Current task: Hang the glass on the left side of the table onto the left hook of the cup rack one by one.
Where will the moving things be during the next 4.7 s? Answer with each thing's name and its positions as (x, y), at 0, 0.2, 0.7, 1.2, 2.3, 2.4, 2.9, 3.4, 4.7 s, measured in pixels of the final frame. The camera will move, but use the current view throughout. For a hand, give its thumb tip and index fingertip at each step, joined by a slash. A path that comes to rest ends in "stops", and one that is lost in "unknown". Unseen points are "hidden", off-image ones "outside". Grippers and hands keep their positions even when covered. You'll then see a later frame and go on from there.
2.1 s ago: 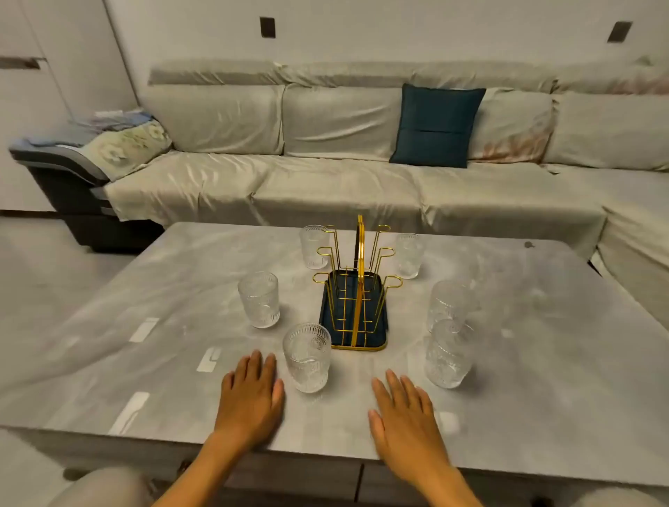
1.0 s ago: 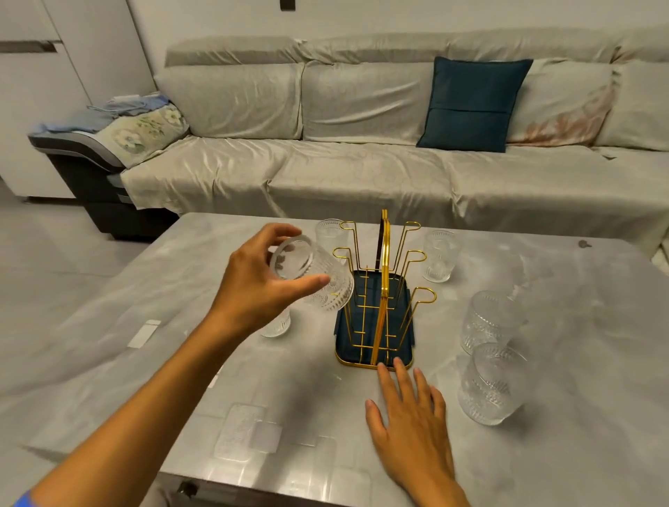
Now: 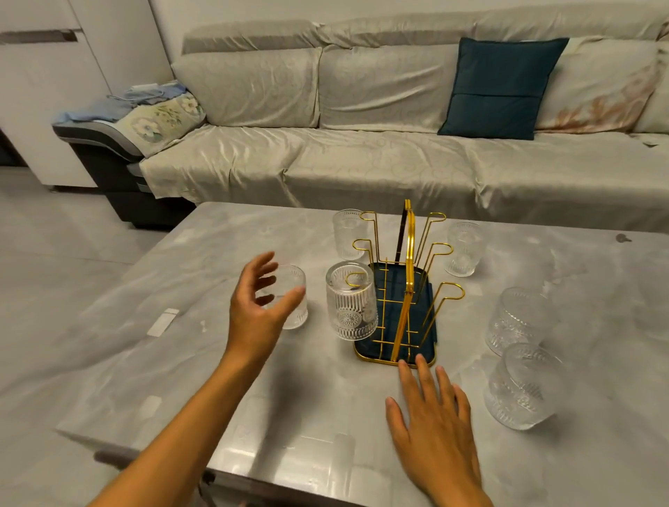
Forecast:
ribbed clear glass: (289, 296) (289, 296) (278, 279) (335, 206) (359, 255) stops
ribbed clear glass: (350, 233) (350, 233) (350, 233) (350, 233) (350, 233) (350, 233) (348, 225) (345, 181) (369, 226)
left hand: (302, 296)/(268, 260) (305, 327)/(260, 284) (300, 301)/(264, 273) (348, 221)/(321, 181) (324, 228)/(317, 216) (327, 242)/(317, 227) (357, 238)/(337, 223) (358, 189)/(335, 162) (366, 388)/(365, 360)
right hand: (390, 401)/(409, 357) (389, 402)/(407, 357) (383, 401)/(408, 357) (373, 410)/(402, 356) (367, 405)/(397, 347) (367, 407)/(396, 347) (374, 406)/(402, 376) (368, 402)/(401, 343) (389, 405)/(397, 371)

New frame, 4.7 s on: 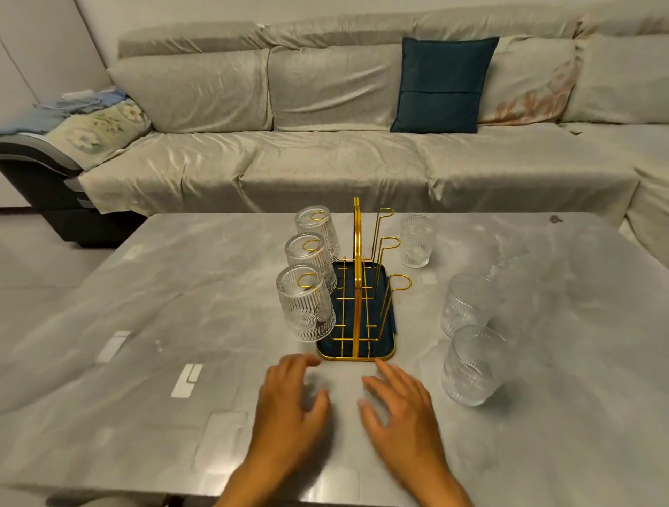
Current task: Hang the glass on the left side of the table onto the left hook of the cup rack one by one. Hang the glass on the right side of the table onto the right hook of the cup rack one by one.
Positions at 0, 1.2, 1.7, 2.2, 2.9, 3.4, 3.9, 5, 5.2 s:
ribbed clear glass: (476, 366) (420, 272) (416, 304) (401, 306) stops
ribbed clear glass: (468, 305) (468, 305) (468, 305) (468, 305) (452, 201) (396, 248) (394, 259) stops
ribbed clear glass: (417, 241) (417, 241) (417, 241) (417, 241) (417, 241) (417, 241) (417, 241) (432, 185) (406, 187)
left hand: (328, 387)/(325, 360) (348, 396)/(333, 351) (365, 400)/(345, 348) (359, 401)/(337, 349) stops
right hand: (352, 401)/(358, 366) (408, 270)/(428, 233) (401, 304)/(414, 265) (464, 330)/(517, 297) (444, 203)/(469, 173) (379, 249)/(388, 211) (409, 221)/(412, 215) (424, 176)/(453, 152) (392, 177)/(414, 152)

